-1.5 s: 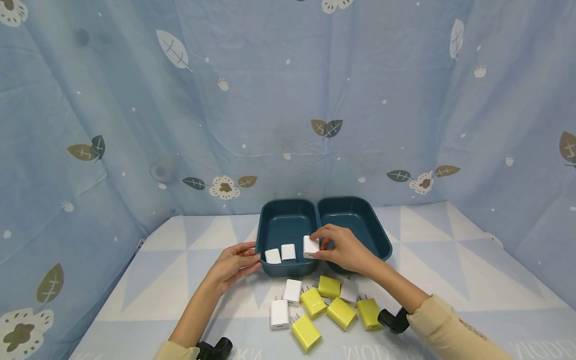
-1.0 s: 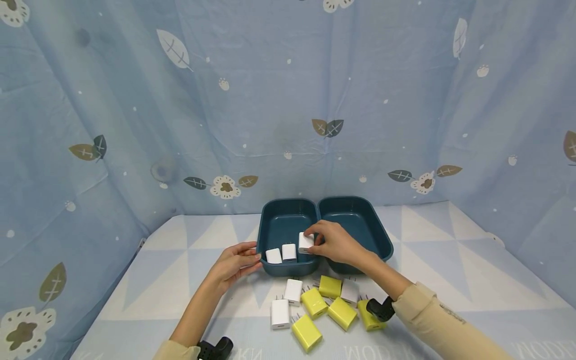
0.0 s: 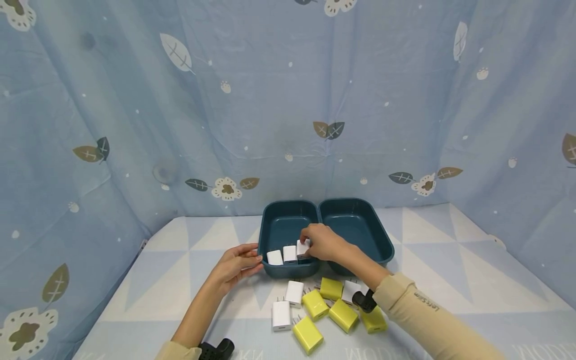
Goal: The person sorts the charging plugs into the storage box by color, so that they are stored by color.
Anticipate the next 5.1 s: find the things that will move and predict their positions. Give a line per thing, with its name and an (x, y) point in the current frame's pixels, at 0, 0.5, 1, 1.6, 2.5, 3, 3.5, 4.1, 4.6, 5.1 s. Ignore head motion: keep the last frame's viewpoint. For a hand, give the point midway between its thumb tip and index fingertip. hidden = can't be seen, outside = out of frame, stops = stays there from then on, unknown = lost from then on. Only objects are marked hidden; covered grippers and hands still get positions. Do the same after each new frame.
white charging plug: (350, 291) (350, 291) (350, 291) (350, 291) (351, 292) (351, 291) (351, 288) (350, 284) (348, 274) (336, 258)
right hand: (299, 251) (301, 248) (318, 255) (337, 277) (348, 297) (346, 297) (347, 291) (348, 288) (346, 280) (335, 261)

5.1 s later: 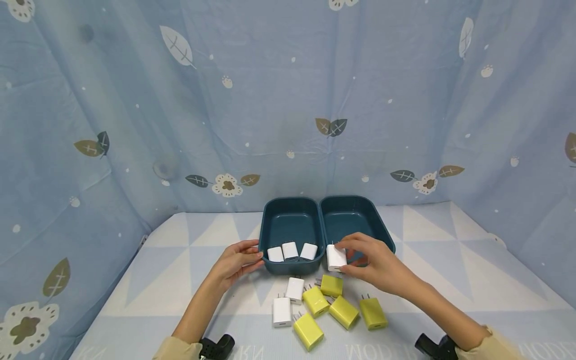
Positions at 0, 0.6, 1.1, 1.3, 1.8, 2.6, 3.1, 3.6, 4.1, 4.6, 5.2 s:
white charging plug: (337, 257) (309, 235) (290, 227) (285, 227) (275, 231) (276, 237) stops
right hand: (336, 260) (307, 237) (287, 228) (281, 227) (272, 230) (276, 234) (279, 261) (277, 306) (275, 322) (276, 318) (274, 316)

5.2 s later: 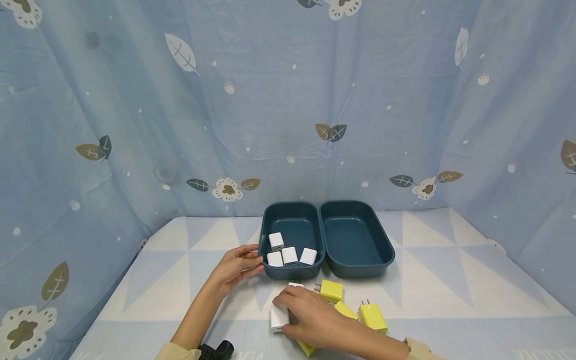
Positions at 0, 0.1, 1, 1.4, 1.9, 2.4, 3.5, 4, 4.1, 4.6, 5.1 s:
white charging plug: (280, 317) (280, 316) (294, 293) (299, 275) (301, 258) (300, 243) (293, 232) (291, 238) stops
right hand: (274, 320) (274, 319) (289, 297) (295, 280) (297, 261) (295, 245) (288, 232) (285, 236) (286, 234) (286, 245) (287, 281)

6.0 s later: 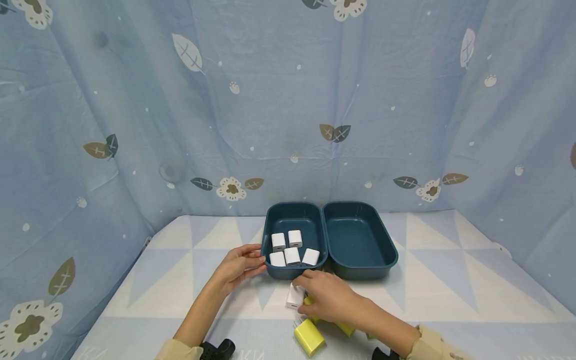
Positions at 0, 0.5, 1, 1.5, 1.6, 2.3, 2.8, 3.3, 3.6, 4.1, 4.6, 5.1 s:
white charging plug: (295, 296) (294, 297) (294, 297) (292, 297) (292, 297) (299, 295) (308, 290) (317, 274) (321, 261) (319, 239) (314, 231) (310, 229)
right hand: (292, 301) (290, 301) (289, 301) (287, 302) (287, 303) (295, 303) (305, 298) (315, 282) (318, 266) (316, 244) (311, 234) (307, 232)

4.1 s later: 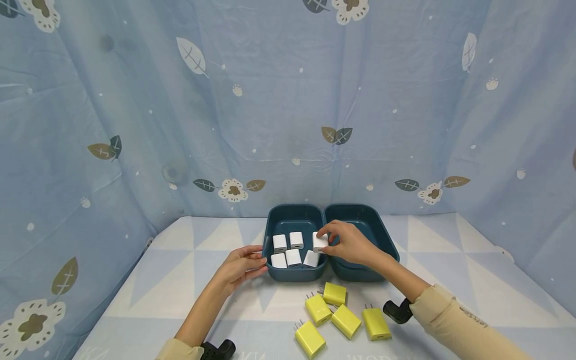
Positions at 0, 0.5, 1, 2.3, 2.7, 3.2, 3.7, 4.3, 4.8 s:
white charging plug: (320, 241) (315, 232) (312, 231) (311, 240) stops
right hand: (318, 245) (312, 235) (308, 234) (333, 257) (348, 283) (367, 319) (369, 332) (371, 330) (375, 327)

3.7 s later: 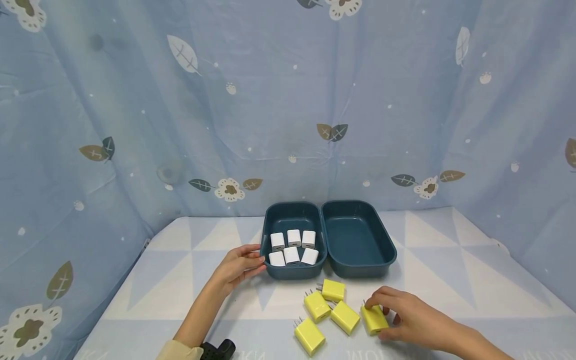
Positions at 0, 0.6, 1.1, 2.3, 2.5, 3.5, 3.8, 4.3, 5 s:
yellow charging plug: (374, 319) (374, 318) (376, 316) (382, 269) (380, 261) (353, 250) (346, 251) (343, 256) (344, 257)
right hand: (367, 327) (370, 325) (373, 322) (382, 274) (380, 266) (353, 252) (346, 253) (343, 257) (349, 257)

